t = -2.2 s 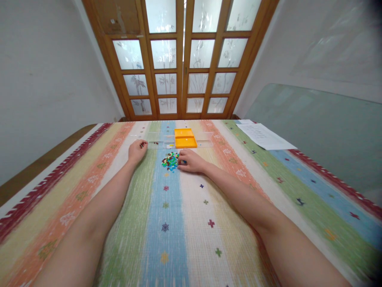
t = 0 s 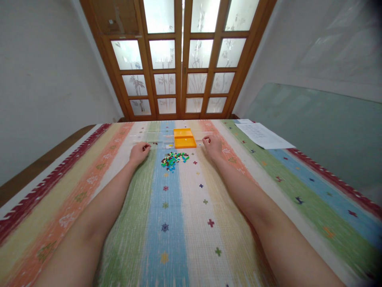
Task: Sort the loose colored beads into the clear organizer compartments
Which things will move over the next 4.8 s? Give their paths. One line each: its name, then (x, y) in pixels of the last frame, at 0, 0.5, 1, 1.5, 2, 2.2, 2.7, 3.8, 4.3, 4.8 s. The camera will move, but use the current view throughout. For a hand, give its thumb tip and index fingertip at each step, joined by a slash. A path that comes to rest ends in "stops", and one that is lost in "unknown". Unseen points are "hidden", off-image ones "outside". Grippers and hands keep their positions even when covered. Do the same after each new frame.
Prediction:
small bead: hidden hidden hidden (181, 156) (185, 150) (191, 145) (195, 142) hidden hidden hidden
yellow bead: hidden hidden hidden hidden hidden hidden hidden (188, 155) (182, 150) (172, 139)
left hand: (149, 148)/(151, 148) (149, 148)/(151, 148) (149, 148)/(151, 148) (149, 149)/(151, 148) (150, 149)/(151, 149) (150, 149)/(151, 149) (151, 150)/(152, 149) (152, 150)/(153, 150) (161, 155)/(163, 156) (164, 162)/(167, 160)
right hand: (204, 139)/(204, 141) (197, 143)/(196, 143) (182, 161)/(183, 160) (183, 160)/(183, 161) (186, 151)/(186, 151) (193, 146)/(191, 145) (197, 143)/(196, 142) (191, 159)/(191, 159) (184, 151)/(183, 152) (174, 141)/(173, 140)

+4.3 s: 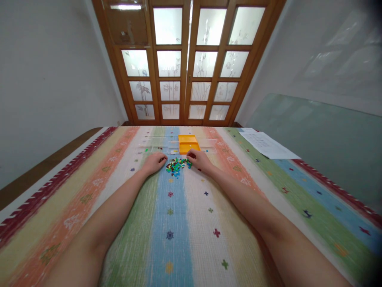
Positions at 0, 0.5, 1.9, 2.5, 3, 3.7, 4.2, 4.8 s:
yellow bead: (187, 156) (177, 145) hidden hidden hidden hidden hidden hidden
brown bead: hidden hidden (166, 166) (160, 146) hidden hidden hidden hidden
green bead: hidden hidden hidden hidden hidden (167, 166) (165, 157) (155, 148)
left hand: (166, 161)/(167, 161) (169, 167)/(172, 166) (166, 167)/(167, 166) (160, 147)/(159, 147) (162, 151)/(162, 151) (164, 169)/(168, 169) (164, 158)/(164, 158) (156, 150)/(156, 148)
right hand: (188, 157)/(188, 158) (179, 146)/(178, 146) (190, 162)/(188, 162) stops

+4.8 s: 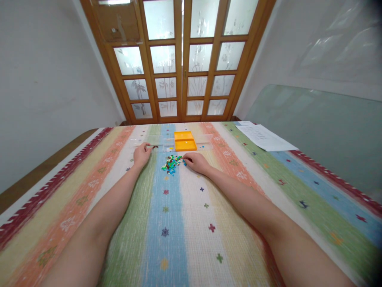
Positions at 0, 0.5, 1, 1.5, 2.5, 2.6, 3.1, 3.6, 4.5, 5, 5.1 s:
green bead: hidden hidden (164, 165) (163, 163) (145, 145) (143, 145) (139, 148) hidden hidden hidden hidden
blue bead: hidden hidden hidden hidden hidden hidden (176, 168) (178, 168) (206, 142) hidden hidden
left hand: (151, 148)/(151, 146) (161, 169)/(164, 169) (163, 167)/(163, 167) (163, 167)/(164, 166) (146, 148)/(145, 146) (144, 147)/(142, 145) (138, 145)/(138, 146) (146, 149)/(148, 148) (154, 154)/(156, 154) stops
right hand: (185, 160)/(182, 161) (185, 160)/(183, 161) (185, 160)/(183, 161) (186, 160)/(183, 160) (179, 171)/(175, 170) (179, 172)/(175, 170) (178, 172)/(175, 172) (180, 171)/(178, 171) (208, 141)/(207, 141) (179, 170)/(177, 168) (178, 172)/(175, 170)

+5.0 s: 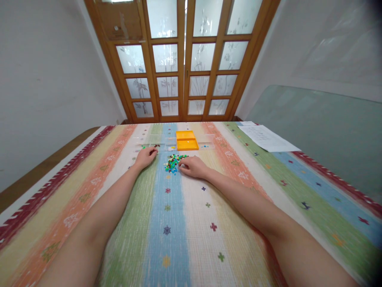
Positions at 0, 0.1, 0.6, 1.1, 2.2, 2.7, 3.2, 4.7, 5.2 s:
blue bead: hidden hidden (176, 169) (178, 168) (188, 155) (209, 143) hidden hidden hidden
left hand: (156, 153)/(158, 153) (156, 153)/(158, 153) (157, 153)/(158, 154) (157, 153)/(159, 154) (165, 156)/(166, 157) (177, 165)/(181, 159) (177, 164)/(179, 160) (175, 160)/(179, 157) (169, 151)/(172, 149)
right hand: (180, 169)/(179, 168) (180, 171)/(177, 169) (179, 172)/(175, 172) (179, 171)/(179, 170) (189, 157)/(187, 157) (210, 143)/(209, 145) (200, 148)/(199, 149) (196, 151)/(195, 153) (196, 151)/(195, 153)

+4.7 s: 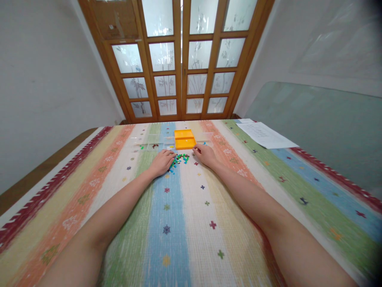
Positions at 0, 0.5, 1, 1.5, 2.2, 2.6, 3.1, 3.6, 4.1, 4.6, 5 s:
yellow bead: hidden hidden hidden hidden hidden hidden (175, 155) (176, 155) (168, 145) hidden hidden
left hand: (174, 159)/(177, 156) (167, 151)/(170, 148) (168, 153)/(171, 150) (171, 155)/(175, 154) (172, 156)/(172, 157) (172, 157)/(173, 157) (173, 156)/(173, 157) (174, 156)/(175, 158) (168, 147)/(168, 147) (167, 150)/(167, 151) (167, 152)/(168, 152)
right hand: (194, 150)/(194, 151) (194, 150)/(193, 151) (194, 150)/(193, 152) (182, 161)/(179, 158) (181, 161)/(181, 159) (182, 161)/(181, 160) (183, 160)/(183, 159) (184, 160)/(183, 159) (182, 162)/(180, 161) stops

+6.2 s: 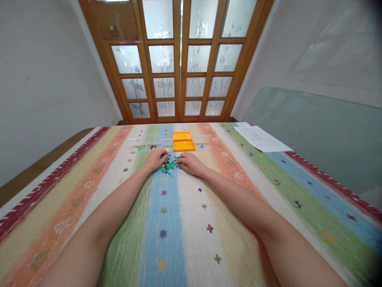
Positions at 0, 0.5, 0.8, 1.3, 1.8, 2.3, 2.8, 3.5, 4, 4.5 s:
blue bead: hidden hidden (177, 163) (186, 151) (194, 146) (193, 146) hidden hidden hidden hidden
right hand: (178, 165)/(177, 165) (177, 166)/(175, 167) (178, 165)/(177, 165) (188, 153)/(187, 153) (195, 146)/(195, 147) (193, 147)/(193, 148) (192, 149)/(189, 145) (184, 158)/(182, 159) (185, 161)/(180, 161) (183, 161)/(181, 161)

